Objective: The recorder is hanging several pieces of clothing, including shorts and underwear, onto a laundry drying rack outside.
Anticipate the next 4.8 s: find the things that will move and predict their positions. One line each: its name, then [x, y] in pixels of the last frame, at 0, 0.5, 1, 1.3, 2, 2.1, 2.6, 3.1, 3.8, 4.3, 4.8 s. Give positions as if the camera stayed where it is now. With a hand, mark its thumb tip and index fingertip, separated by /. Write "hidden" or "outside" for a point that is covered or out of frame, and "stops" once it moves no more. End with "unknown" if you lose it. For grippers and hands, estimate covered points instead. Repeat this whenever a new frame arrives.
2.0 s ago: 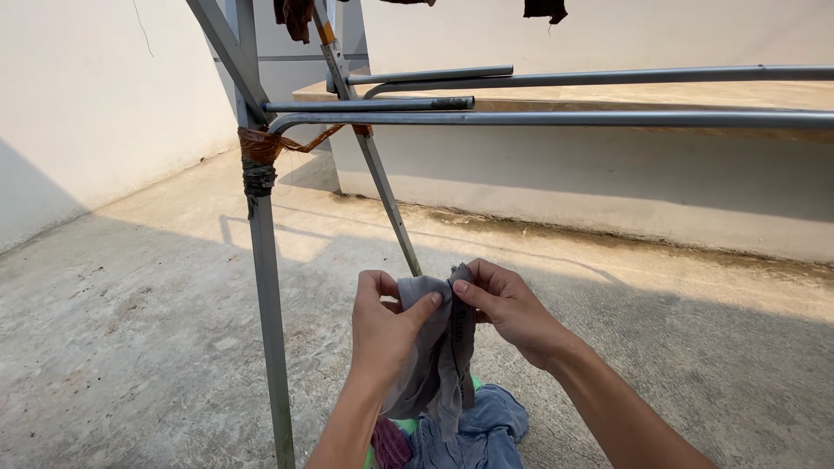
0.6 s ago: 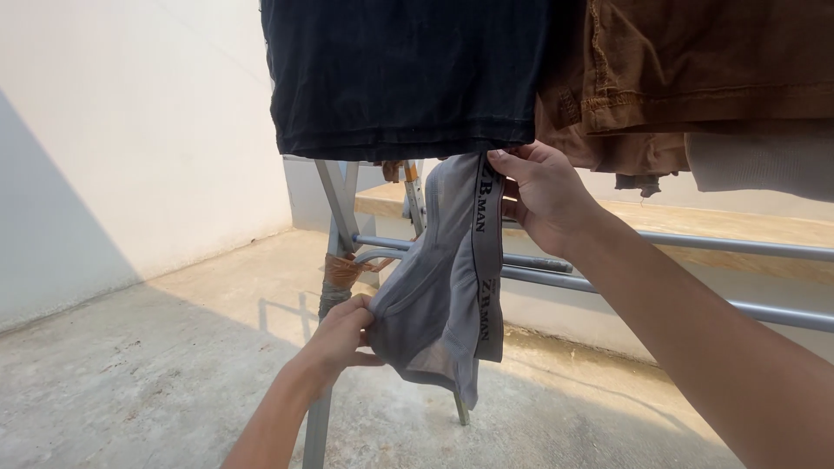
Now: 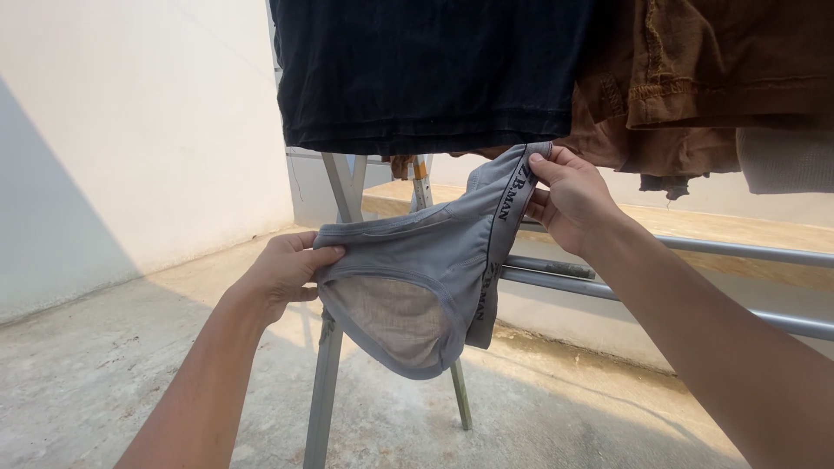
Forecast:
light gray briefs: [424, 276] [407, 276] [410, 277] [416, 276] [426, 278] [422, 281] [378, 269] [391, 270] [354, 257] [353, 247] [360, 243]
left hand: [346, 248]/[350, 250] [344, 189]/[353, 211] [397, 214]/[378, 201] [428, 232]/[444, 216] [402, 235]/[388, 252] [408, 250]/[394, 276] [346, 237]/[341, 226] [369, 252]/[385, 226] [391, 277]/[414, 239] [390, 291]/[409, 238] [393, 302]/[402, 233]
right hand: [532, 152]/[524, 156] [472, 240]/[474, 236] [452, 281]/[428, 262] [448, 286]/[432, 244] [453, 249]/[456, 210] [452, 254]/[450, 232] [441, 270]/[423, 253] [440, 272]/[422, 249] [435, 279]/[436, 244] [451, 290]/[422, 239] [448, 300]/[418, 241]

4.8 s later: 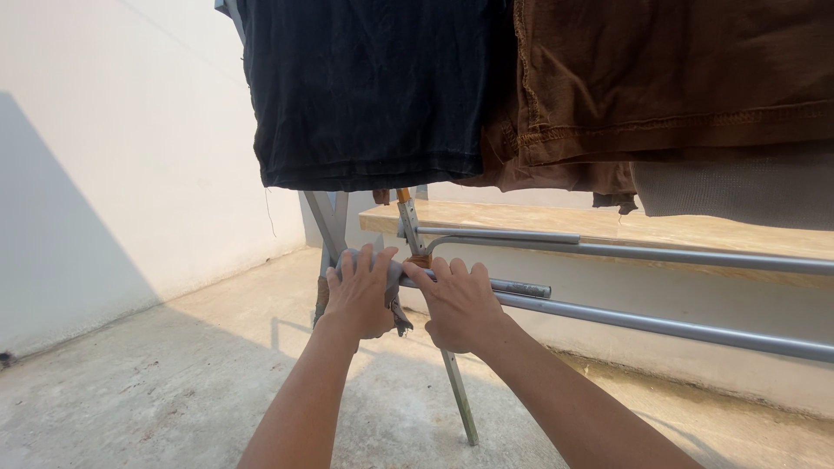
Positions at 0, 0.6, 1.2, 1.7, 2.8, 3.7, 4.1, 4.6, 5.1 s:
light gray briefs: [354, 264] [382, 285] [362, 277] stops
left hand: [388, 321]/[394, 253] [382, 336]/[374, 250] [421, 451]/[388, 367] outside outside outside outside outside outside
right hand: [439, 318]/[408, 261] [434, 329]/[401, 272] [446, 432]/[434, 366] outside outside outside outside outside outside

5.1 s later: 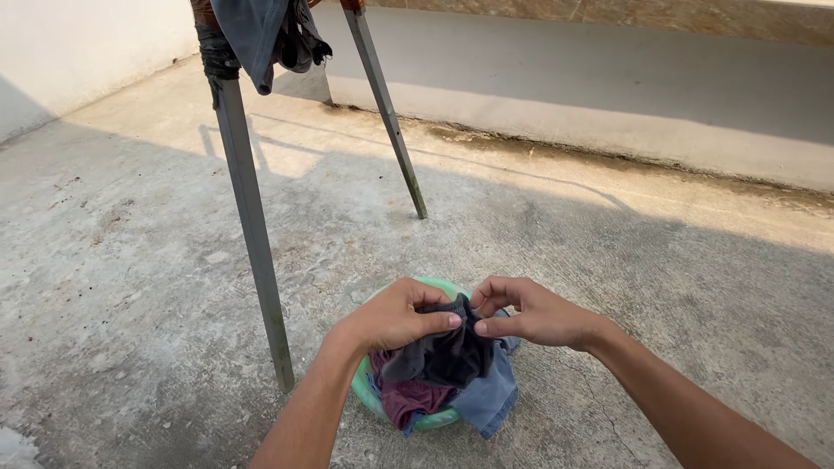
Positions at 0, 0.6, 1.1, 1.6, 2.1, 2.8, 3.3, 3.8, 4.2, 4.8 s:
dark blue-gray briefs: [443, 345] [458, 335] [443, 317] [441, 304] [443, 320] [439, 298] [436, 287] [432, 284] [417, 343] [475, 309]
left hand: [454, 323]/[454, 326] [409, 333]/[385, 323] [380, 305]/[362, 306] [374, 302]/[355, 297] [364, 308]/[354, 300] [363, 286]/[354, 281] [359, 279]/[352, 256] [362, 270]/[355, 263] [427, 304]/[433, 288] [434, 327]/[438, 309]
right hand: [477, 324]/[479, 313] [498, 288]/[497, 303] [510, 296]/[529, 307] [512, 285]/[527, 284] [519, 297]/[542, 301] [528, 272]/[533, 270] [528, 254]/[525, 238] [532, 246]/[529, 241] [468, 312]/[461, 262] [474, 267]/[472, 266]

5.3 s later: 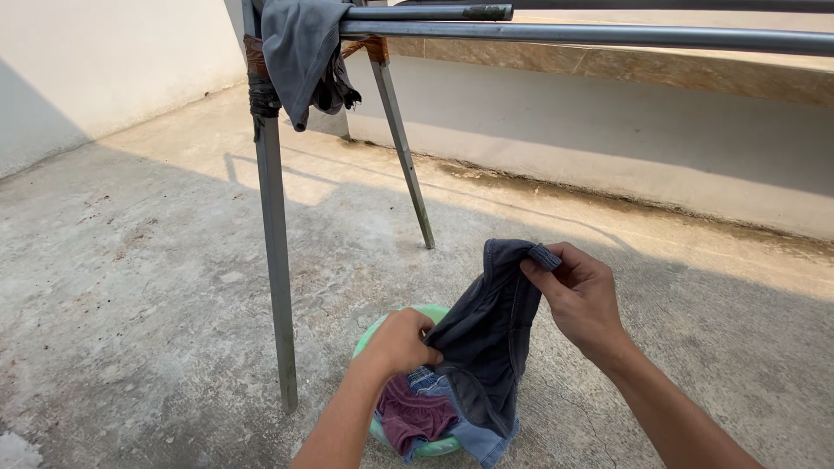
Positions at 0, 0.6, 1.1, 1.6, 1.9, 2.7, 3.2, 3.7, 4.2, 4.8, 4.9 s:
dark blue-gray briefs: [489, 336] [459, 291] [466, 296] [422, 221] [381, 93] [349, 91] [364, 104] [378, 86] [385, 90] [365, 80] [373, 81]
left hand: [435, 361]/[433, 339] [377, 269]/[402, 288] [403, 317]/[410, 294] [325, 199]/[341, 197] [267, 48]/[293, 75] outside/[293, 15] outside/[376, 4] [339, 20]/[338, 27] [348, 51]/[344, 54] [332, 38]/[340, 32] [332, 47]/[339, 26]
right hand: [525, 268]/[522, 262] [541, 248]/[539, 248] [563, 236]/[560, 231] [523, 145]/[523, 131] outside/[501, 0] [375, 46]/[369, 23] [365, 80]/[366, 73] [404, 20]/[377, 10] [417, 18]/[406, 24] [411, 48]/[400, 37] [411, 54]/[394, 27]

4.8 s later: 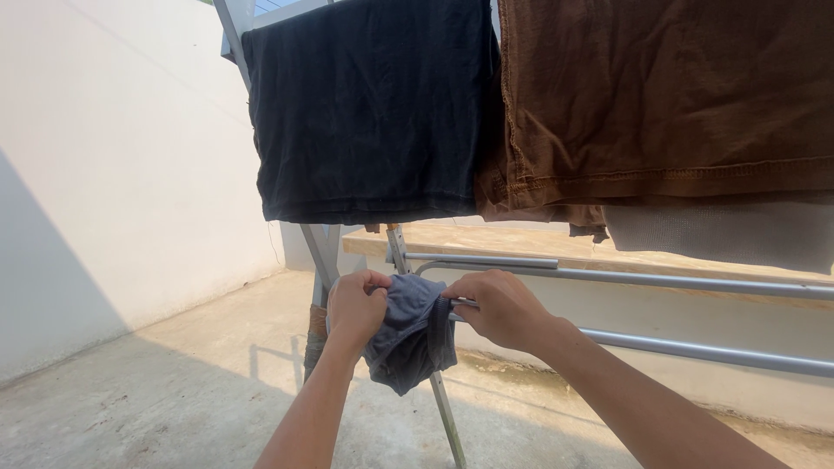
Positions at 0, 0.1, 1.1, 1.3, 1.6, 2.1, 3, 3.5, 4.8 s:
dark blue-gray briefs: [410, 331] [419, 332] [430, 329] [429, 333] [435, 342] [416, 332] [398, 335] [405, 341] [419, 362]
left hand: [382, 291]/[388, 284] [382, 300]/[389, 281] [422, 315]/[427, 300] [415, 321]/[424, 308] [425, 311]/[430, 279] [435, 334]/[439, 281] [440, 331]/[443, 284] [439, 334]/[443, 285] [437, 332]/[448, 290]
right hand: [455, 310]/[444, 298] [456, 315]/[439, 291] [457, 323]/[449, 295] [453, 324]/[440, 302] [452, 321]/[442, 306] [450, 315]/[442, 304] [423, 379]/[428, 366] [424, 376]/[429, 349] [443, 399]/[453, 404]

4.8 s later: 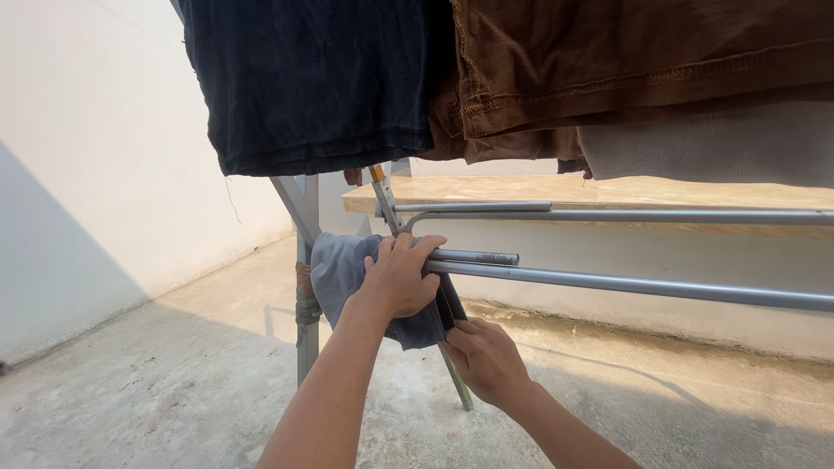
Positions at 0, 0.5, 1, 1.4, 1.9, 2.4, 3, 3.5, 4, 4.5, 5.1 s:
dark blue-gray briefs: [417, 313] [420, 311] [421, 308] [426, 306] [422, 305] [418, 306] [412, 272] stops
left hand: [430, 281]/[441, 238] [436, 278]/[434, 235] [438, 274]/[436, 237] [434, 274]/[434, 240] [433, 273]/[432, 239] [436, 272]/[432, 231] [454, 343]/[440, 284] [470, 465]/[445, 405] outside outside outside
right hand: [441, 346]/[451, 351] [450, 351]/[458, 353] [448, 347]/[459, 349] [451, 333]/[454, 330] [451, 329]/[457, 332] [446, 330]/[453, 327] [457, 362]/[464, 331] outside/[494, 417] outside outside outside

